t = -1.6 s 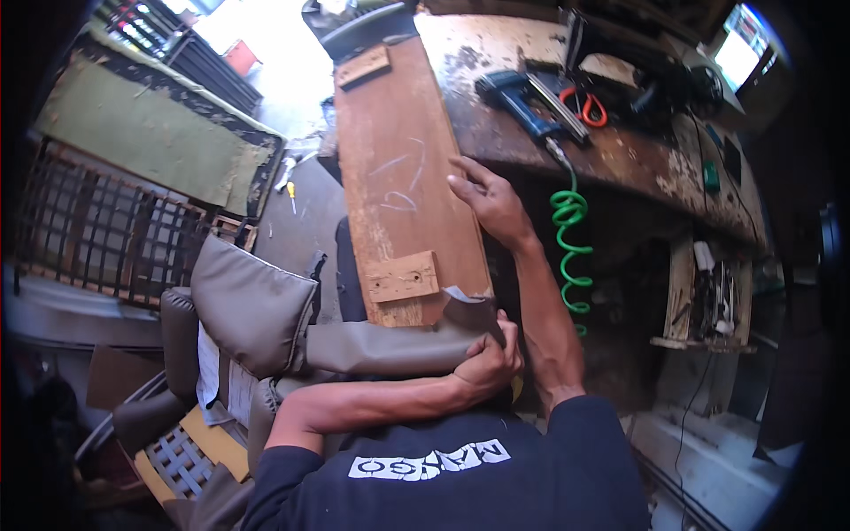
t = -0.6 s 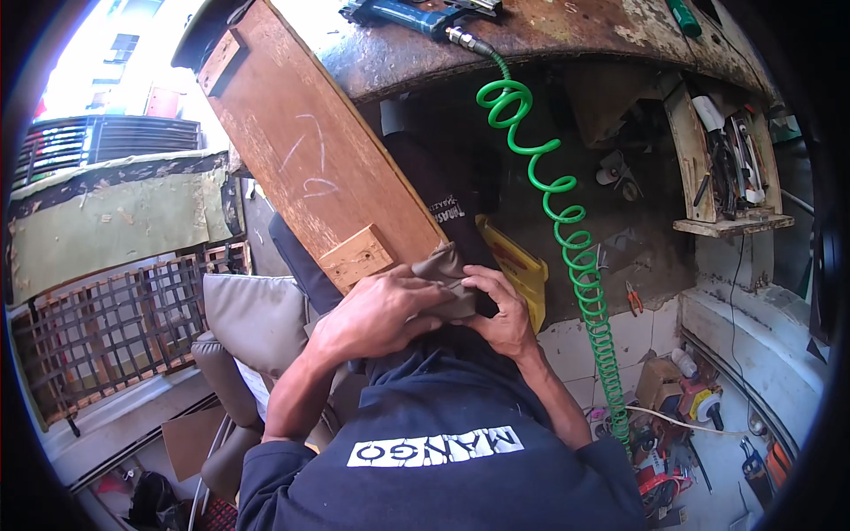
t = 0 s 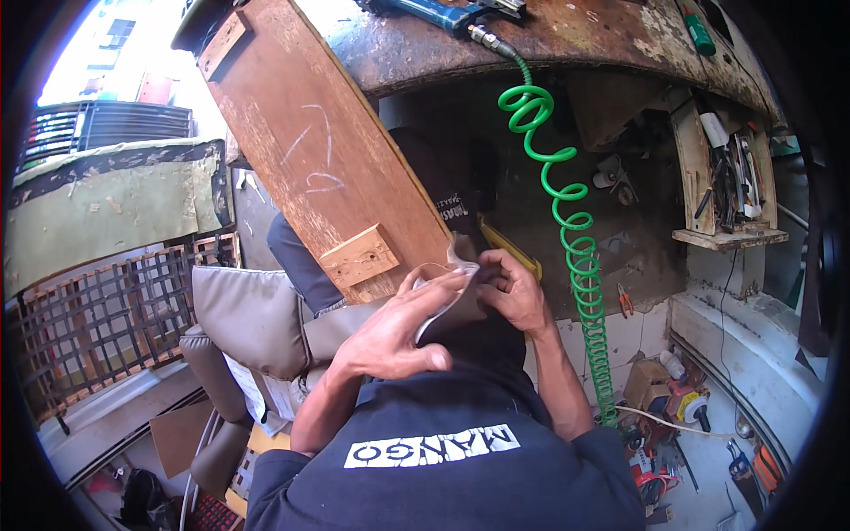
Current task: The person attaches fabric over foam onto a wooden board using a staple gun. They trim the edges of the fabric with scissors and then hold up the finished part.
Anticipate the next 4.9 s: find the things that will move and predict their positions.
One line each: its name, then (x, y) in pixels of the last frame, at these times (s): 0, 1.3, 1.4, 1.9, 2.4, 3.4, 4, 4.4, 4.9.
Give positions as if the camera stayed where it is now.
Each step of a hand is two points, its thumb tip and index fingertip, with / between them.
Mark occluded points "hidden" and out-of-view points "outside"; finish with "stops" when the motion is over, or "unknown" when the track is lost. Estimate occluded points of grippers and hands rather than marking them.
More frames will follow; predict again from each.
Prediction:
long wooden board: (323, 153) (324, 153) (326, 151) (325, 153) (327, 153) (339, 153) (333, 152) (340, 150) (358, 147)
grey-brown leather fabric: (432, 303) (454, 292) (458, 293) (426, 301) (438, 311) (391, 309) (395, 306) (388, 308) (396, 311)
blue pneumatic staple gun: (436, 11) (436, 11) (436, 11) (436, 11) (436, 11) (436, 11) (436, 11) (415, 1) (508, 118)
left hand: (454, 371)/(459, 296) (438, 282)/(444, 266) (447, 278)/(451, 267) (387, 256)/(437, 279) (449, 290)/(441, 292) (459, 276)/(446, 277) (442, 269)/(444, 278) (446, 267)/(441, 277) (449, 271)/(446, 273)
right hand: (471, 291)/(472, 264) (458, 305)/(538, 260) (464, 330)/(519, 279) (454, 326)/(459, 279) (472, 314)/(501, 246) (463, 272)/(489, 258) (459, 266)/(491, 259) (429, 19)/outside (513, 163)/(490, 133)

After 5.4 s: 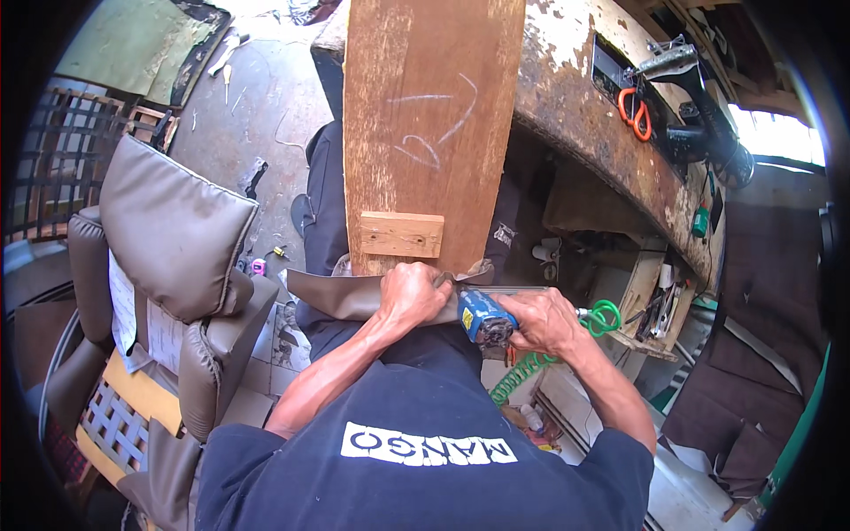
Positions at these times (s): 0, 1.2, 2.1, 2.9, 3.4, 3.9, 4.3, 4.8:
long wooden board: (429, 122) (407, 116) (396, 116) (397, 109) (420, 112) (434, 111) (425, 111) (466, 125)
grey-brown leather fabric: (369, 297) (382, 301) (388, 298) (382, 298) (456, 303) (454, 307) (442, 313) (478, 313)
blue pneumatic staple gun: (494, 316) (634, 157) stops
left hand: (447, 283)/(436, 284) (466, 289)/(469, 281) (447, 339)/(469, 307) (487, 286)/(471, 273) (471, 261)/(465, 273) (483, 273)/(481, 257) (486, 271)/(485, 263) (513, 269)/(513, 259)
right hand: (511, 328)/(492, 297) (556, 243)/(559, 232) (513, 263)/(513, 254) (456, 319)/(483, 292) (449, 322)/(489, 289) (474, 316)/(481, 295) (468, 298)/(463, 287) (501, 308)/(491, 292)

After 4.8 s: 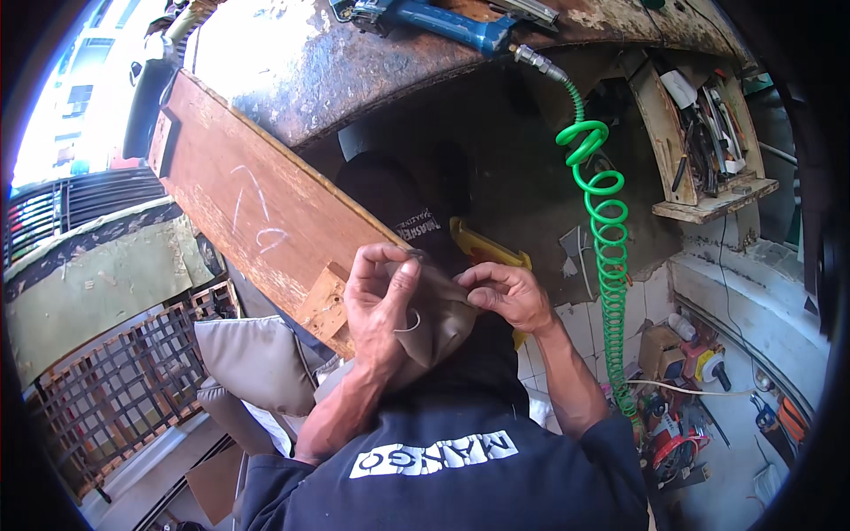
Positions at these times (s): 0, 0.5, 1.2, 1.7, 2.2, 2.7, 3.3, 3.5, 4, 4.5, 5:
long wooden board: (263, 210) (261, 205) (265, 204) (264, 204) (263, 206) (264, 207) (268, 204) (268, 203) (283, 197) (299, 195) (301, 189)
grey-brown leather fabric: (425, 325) (419, 337) (420, 335) (416, 332) (411, 337) (414, 338) (413, 331) (416, 330) (419, 331) (414, 339) (413, 339)
blue pneumatic staple gun: (445, 21) (445, 21) (445, 21) (445, 21) (445, 21) (445, 21) (445, 21) (445, 21) (447, 0) (438, 304) (451, 310)
left hand: (418, 265)/(412, 256) (456, 280)/(461, 251) (453, 272)/(453, 257) (434, 283)/(444, 268) (417, 307)/(441, 285) (405, 323)/(430, 294) (399, 329)/(424, 293) (398, 329)/(426, 296) (403, 325)/(426, 294) (404, 331)/(423, 299) (401, 330)/(411, 302)
right hand: (470, 294)/(459, 281) (467, 278)/(469, 269) (465, 273)/(456, 265) (463, 279)/(464, 272) (435, 347)/(451, 284) (431, 342)/(447, 288) (441, 337)/(449, 289) (475, 251)/(495, 200) (458, 27)/outside (474, 300)/(425, 263) (484, 312)/(452, 290)

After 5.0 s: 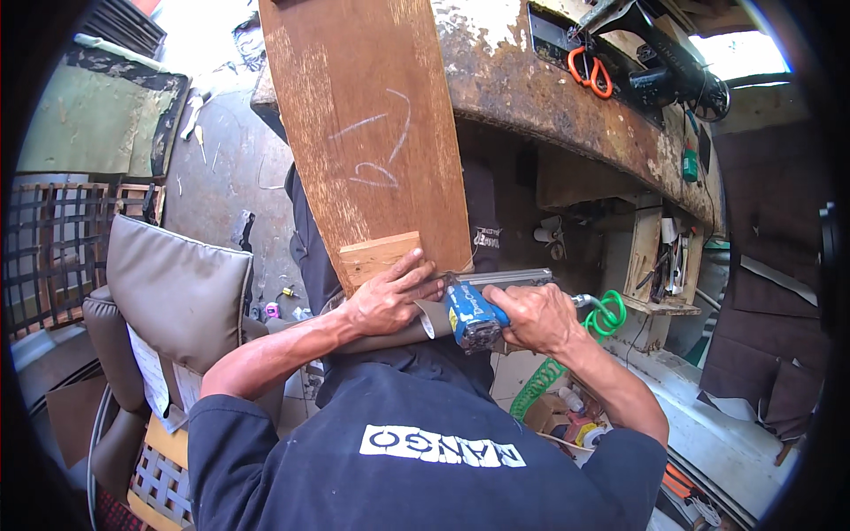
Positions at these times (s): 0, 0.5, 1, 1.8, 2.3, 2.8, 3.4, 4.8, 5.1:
grey-brown leather fabric: (412, 329) (418, 331) (425, 326) (437, 325) (423, 330) (457, 319) (440, 322) (433, 315) (434, 321)
blue pneumatic staple gun: (485, 312) (490, 322) (520, 296) (608, 106) stops
left hand: (403, 317)/(422, 294) (405, 317)/(426, 295) (411, 312)/(429, 296) (477, 302)/(473, 284) (469, 304)/(459, 288) (469, 314)/(474, 303) (468, 287)/(465, 282) (455, 295)/(454, 269) (458, 285)/(457, 272)
right hand: (506, 323)/(494, 296) (511, 333)/(495, 305) (532, 303)/(530, 269) (523, 239)/(528, 215) (458, 320)/(475, 301) (464, 324)/(471, 307) (464, 299)/(484, 278) (457, 304)/(462, 301) (458, 298)/(465, 296)

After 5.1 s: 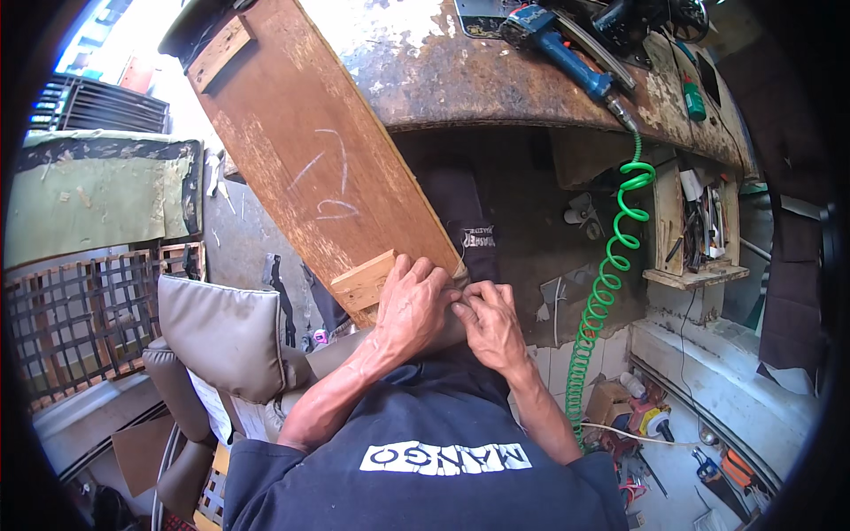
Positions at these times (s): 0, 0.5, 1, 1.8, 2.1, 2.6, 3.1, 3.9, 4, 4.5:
long wooden board: (321, 170) (320, 171) (321, 167) (331, 170) (337, 168) (345, 171) (354, 167) (369, 163) stops
grey-brown leather fabric: (432, 335) (371, 349) (392, 336) (390, 337) (395, 338) (390, 340) (389, 337) (382, 343) stops
blue pneumatic staple gun: (564, 53) (564, 53) (564, 53) (547, 35) (582, 191) (519, 306) (514, 304) (494, 318) (494, 323) (479, 328)
left hand: (450, 296)/(447, 283) (455, 291)/(448, 283) (462, 353)/(470, 312) (459, 333)/(466, 295) (458, 338)/(472, 302) (466, 336)/(473, 307) (451, 334)/(458, 305) (442, 350)/(441, 314) (442, 347)/(440, 314) (440, 349)/(434, 316)
right hand: (454, 309)/(465, 304) (464, 298)/(488, 273) (460, 294)/(481, 273) (558, 59)/(567, 34) (573, 233)/(569, 183) (528, 322)/(502, 291) (525, 318)/(512, 293) (514, 334)/(498, 310) (508, 337)/(493, 313) (497, 339)/(479, 314)

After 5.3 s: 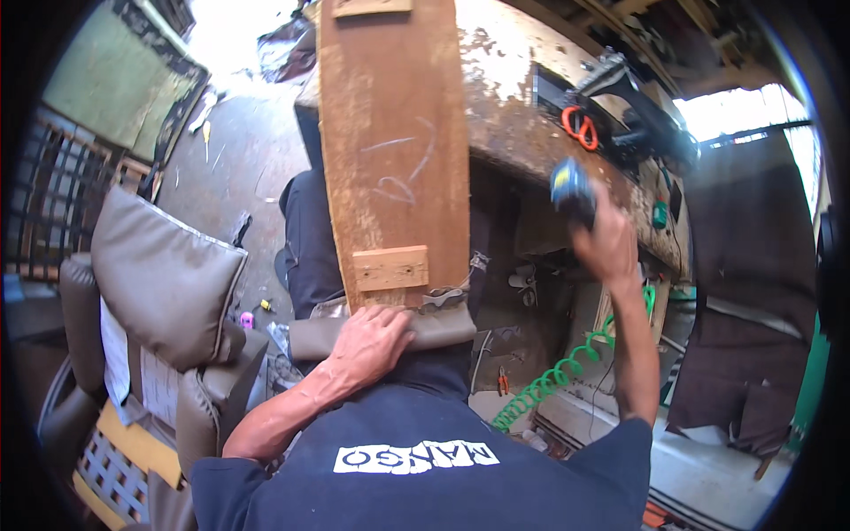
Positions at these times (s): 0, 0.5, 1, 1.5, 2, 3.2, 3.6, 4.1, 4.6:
long wooden board: (396, 159) (375, 158) (380, 156) (383, 158) (377, 153) (393, 154) (389, 141) (377, 133) (313, 168)
grey-brown leather fabric: (405, 329) (374, 339) (370, 335) (369, 335) (392, 336) (384, 329) (397, 332) (342, 370) (527, 348)
blue pneumatic staple gun: (578, 196) (633, 190) stops
orange-handled scissors: (580, 125) (578, 124) (575, 135) (592, 190) (519, 303) (579, 183) (600, 165) stops
left hand: (410, 342)/(409, 318) (449, 309)/(456, 294) (445, 312)/(446, 304) (443, 312)/(443, 306) (443, 305)/(445, 299) (300, 189)/(251, 169) (336, 193)/(349, 193) (378, 181)/(353, 124) (512, 302)/(480, 323)
right hand: (582, 222)/(592, 184) (574, 126)/(582, 124) (564, 134)/(572, 137) (572, 205)/(578, 208) (514, 312)/(522, 287) (566, 185)/(582, 177) (441, 243)/(436, 226) (415, 216)/(384, 207) (436, 281)/(396, 271)

